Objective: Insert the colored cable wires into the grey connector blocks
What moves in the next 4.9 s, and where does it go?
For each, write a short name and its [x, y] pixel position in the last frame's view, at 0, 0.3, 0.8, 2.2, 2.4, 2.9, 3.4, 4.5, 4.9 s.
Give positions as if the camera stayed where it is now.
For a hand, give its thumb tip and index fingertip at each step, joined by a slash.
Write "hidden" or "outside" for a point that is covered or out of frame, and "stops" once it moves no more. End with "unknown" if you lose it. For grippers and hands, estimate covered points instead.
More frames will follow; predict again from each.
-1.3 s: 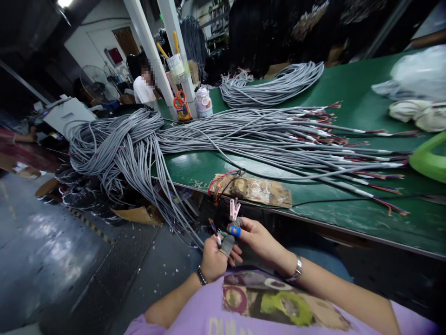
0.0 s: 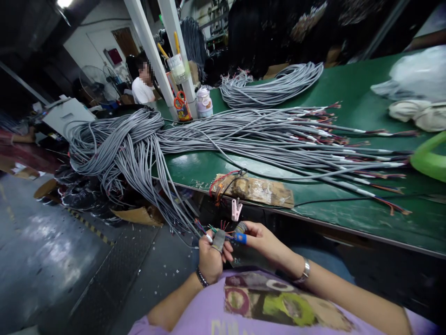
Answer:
grey cable with colored wires: [210, 238] [212, 236] [217, 230] [217, 232] [218, 233] [214, 235] [219, 233] [220, 238] [218, 239]
left hand: [221, 229]/[224, 239] [227, 229]/[230, 238] [235, 225]/[234, 232] [231, 224]/[234, 232] [231, 225]/[234, 235] [227, 227]/[230, 234] [232, 225]/[235, 234] [234, 233]/[233, 240] [233, 233]/[234, 243]
right hand: [235, 238]/[240, 239] [241, 205]/[235, 216] [241, 194]/[233, 207] [239, 198]/[232, 206] [240, 199]/[233, 207] [240, 202]/[232, 207] [237, 202]/[232, 208] [242, 230]/[241, 234] [232, 226]/[236, 230]

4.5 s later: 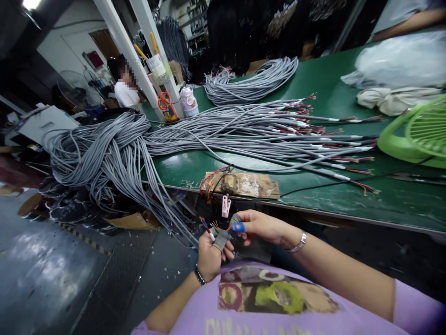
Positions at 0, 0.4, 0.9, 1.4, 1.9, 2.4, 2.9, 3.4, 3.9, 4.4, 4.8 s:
grey cable with colored wires: [213, 236] [211, 237] [210, 235] [207, 235] [210, 227] [211, 226] [211, 228] [208, 232] [211, 230] [214, 238] [211, 237]
right hand: [232, 226]/[233, 230] [222, 224]/[227, 227] [219, 224]/[221, 227] [223, 222]/[227, 226] [229, 200]/[227, 215] [230, 196]/[224, 210] [232, 193]/[222, 206] [230, 199]/[223, 207] [228, 195]/[224, 204] [227, 227]/[229, 229] [227, 226]/[231, 230]

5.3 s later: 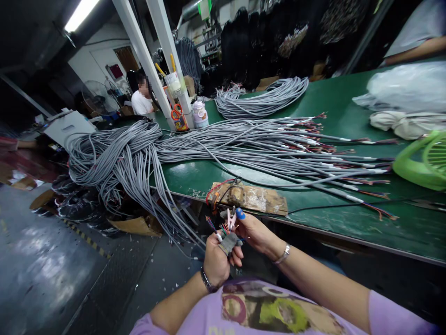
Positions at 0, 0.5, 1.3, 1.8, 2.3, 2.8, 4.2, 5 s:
grey cable with colored wires: [219, 236] [219, 239] [219, 239] [206, 240] [216, 242] [202, 242] hidden hidden
grey cable with colored wires: hidden hidden hidden hidden hidden hidden [184, 272] [237, 290]
left hand: [232, 233]/[237, 242] [232, 236]/[235, 244] [232, 234]/[233, 240] [219, 235]/[219, 237] [226, 237]/[224, 234] [216, 238]/[217, 242] [195, 268]/[201, 268] [267, 293]/[256, 299]
right hand: [237, 209]/[228, 219] [237, 207]/[228, 216] [233, 210]/[228, 215] [235, 208]/[228, 215] [234, 207]/[227, 213] [238, 214]/[235, 221] [189, 252]/[192, 255] [372, 259]/[333, 284]

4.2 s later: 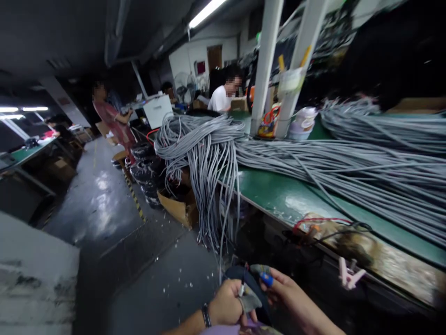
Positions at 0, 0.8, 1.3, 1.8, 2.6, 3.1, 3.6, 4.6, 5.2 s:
grey cable with colored wires: [241, 289] outside outside outside outside [313, 311] [317, 304] [313, 299] [322, 304]
left hand: [264, 298]/[262, 299] outside outside outside outside [336, 333]/[319, 329] [340, 324]/[321, 324] [327, 306]/[315, 310] [336, 315]/[323, 317]

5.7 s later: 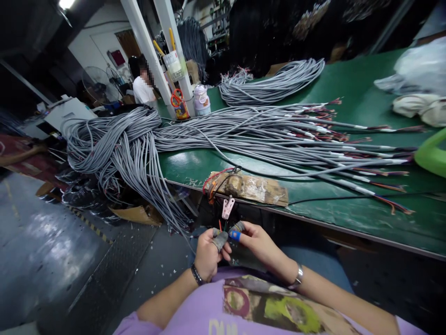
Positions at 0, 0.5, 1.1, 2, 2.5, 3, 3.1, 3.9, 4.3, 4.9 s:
left hand: [227, 231]/[225, 240] [237, 241]/[231, 249] [228, 236]/[228, 244] [235, 241]/[230, 250] [228, 242]/[223, 249] [226, 226]/[224, 235] [228, 225]/[224, 234] [224, 230]/[222, 240] [224, 226]/[223, 235] [225, 227]/[223, 236]
right hand: [231, 233]/[234, 237] [231, 235]/[233, 238] [230, 232]/[234, 235] [228, 234]/[234, 236] [242, 211]/[241, 221] [231, 199]/[224, 210] [231, 198]/[226, 210] [230, 204]/[226, 211] [230, 202]/[224, 212] [234, 196]/[225, 207]

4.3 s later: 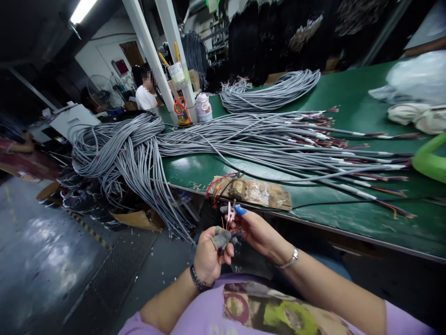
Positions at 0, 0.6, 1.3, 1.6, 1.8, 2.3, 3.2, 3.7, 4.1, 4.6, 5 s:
grey cable with colored wires: [223, 233] [224, 234] [224, 233] [224, 233] [223, 236] [221, 232] [223, 231] [223, 238] [230, 248] [228, 246] [220, 241]
left hand: [229, 230]/[228, 239] [230, 232]/[228, 240] [230, 230]/[229, 237] [231, 230]/[230, 237] [229, 233]/[227, 242] [225, 230]/[226, 237] [228, 230]/[229, 237] [229, 237]/[230, 245] [248, 254]/[244, 265] [241, 247]/[238, 254] [230, 238]/[230, 246]
right hand: [235, 206]/[229, 216] [238, 201]/[229, 211] [237, 207]/[229, 211] [235, 205]/[228, 209] [241, 203]/[233, 212] [236, 208]/[229, 213] [235, 203]/[229, 210] [234, 222]/[232, 232] [227, 242]/[237, 246] [232, 240]/[236, 246] [227, 233]/[233, 240]

